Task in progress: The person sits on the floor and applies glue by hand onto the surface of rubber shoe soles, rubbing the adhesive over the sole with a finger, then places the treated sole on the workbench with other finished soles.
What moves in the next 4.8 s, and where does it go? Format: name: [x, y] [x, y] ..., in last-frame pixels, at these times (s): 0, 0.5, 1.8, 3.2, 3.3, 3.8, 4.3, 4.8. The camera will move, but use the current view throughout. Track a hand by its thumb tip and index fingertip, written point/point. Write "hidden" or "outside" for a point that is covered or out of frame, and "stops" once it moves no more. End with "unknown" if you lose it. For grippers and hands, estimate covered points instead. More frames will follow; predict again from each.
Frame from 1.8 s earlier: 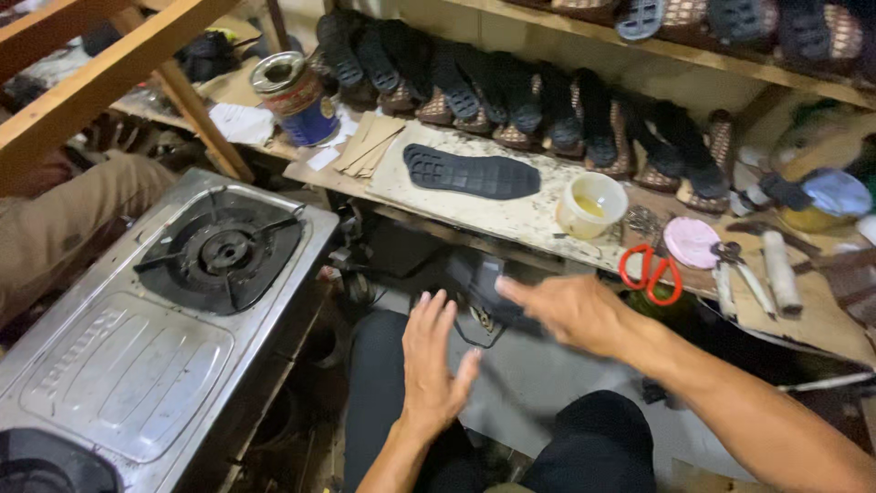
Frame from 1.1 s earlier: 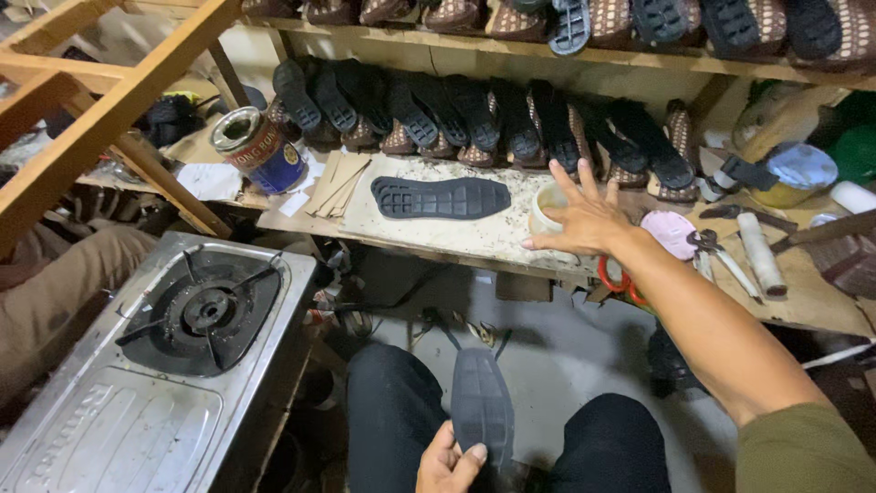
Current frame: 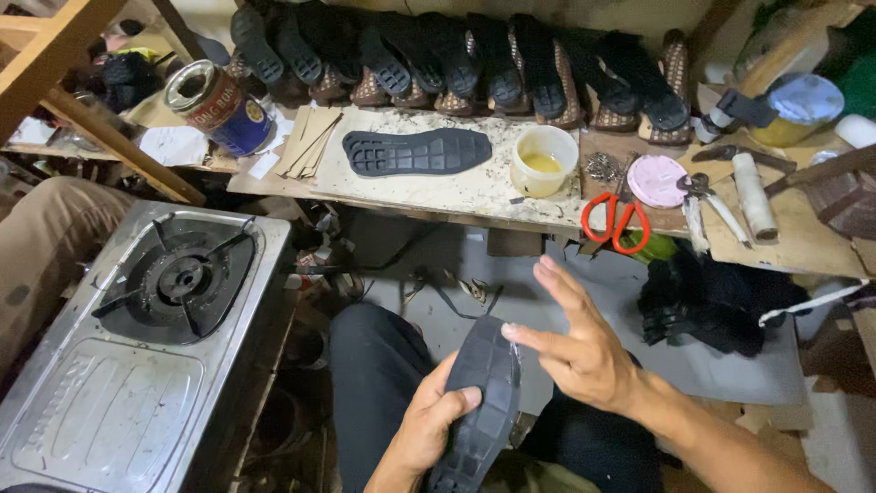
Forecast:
black rubber shoe sole: [482, 408] [466, 397] [474, 405] [448, 427] [441, 418] [429, 391] [455, 371] [424, 372]
left hand: [472, 396]/[490, 354] [458, 376]/[469, 342] [483, 411]/[478, 347] [437, 432]/[452, 411] [433, 429]/[449, 411] [414, 408]/[431, 380] [444, 371]/[461, 349] [418, 396]/[427, 359]
right hand: [546, 343]/[509, 330] [526, 396]/[495, 384] [479, 389]/[464, 357] [520, 202]/[534, 172] [512, 191]/[527, 160] [520, 160]/[529, 174] [498, 355]/[464, 366] [519, 243]/[505, 222]

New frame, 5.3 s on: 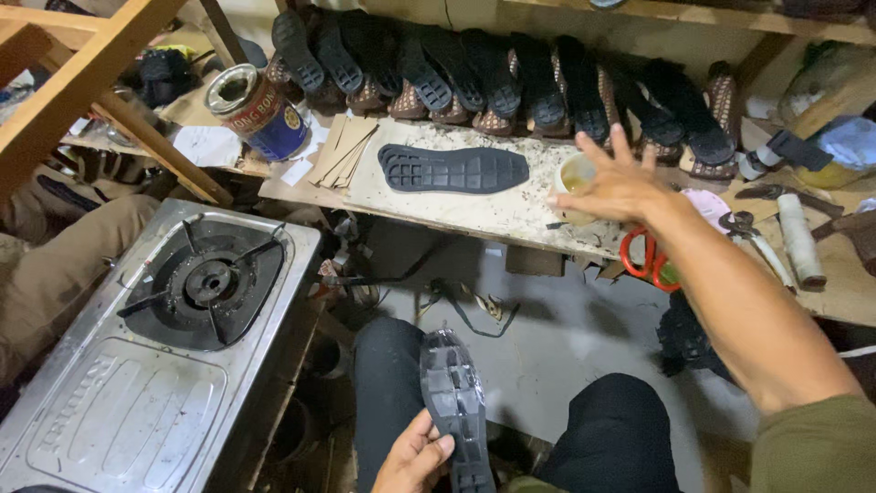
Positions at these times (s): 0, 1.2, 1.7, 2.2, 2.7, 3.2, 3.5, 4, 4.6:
black rubber shoe sole: [457, 411] [499, 406] [492, 414] [464, 407] [490, 396] [500, 408] [474, 390] [473, 385] [518, 412]
left hand: [450, 441]/[462, 400] [502, 427]/[496, 366] [492, 462]/[500, 409] [457, 454]/[470, 398] [481, 433]/[489, 374] [487, 439]/[495, 377] [465, 417]/[456, 359] [494, 456]/[486, 404] [523, 448]/[520, 393]
right hand: [554, 202]/[572, 197] [548, 449]/[534, 417] [588, 247]/[598, 208] [565, 251]/[576, 246] [555, 433]/[530, 438] [552, 423]/[523, 417] [552, 445]/[520, 446] [545, 437]/[551, 351] [534, 377]/[521, 315]

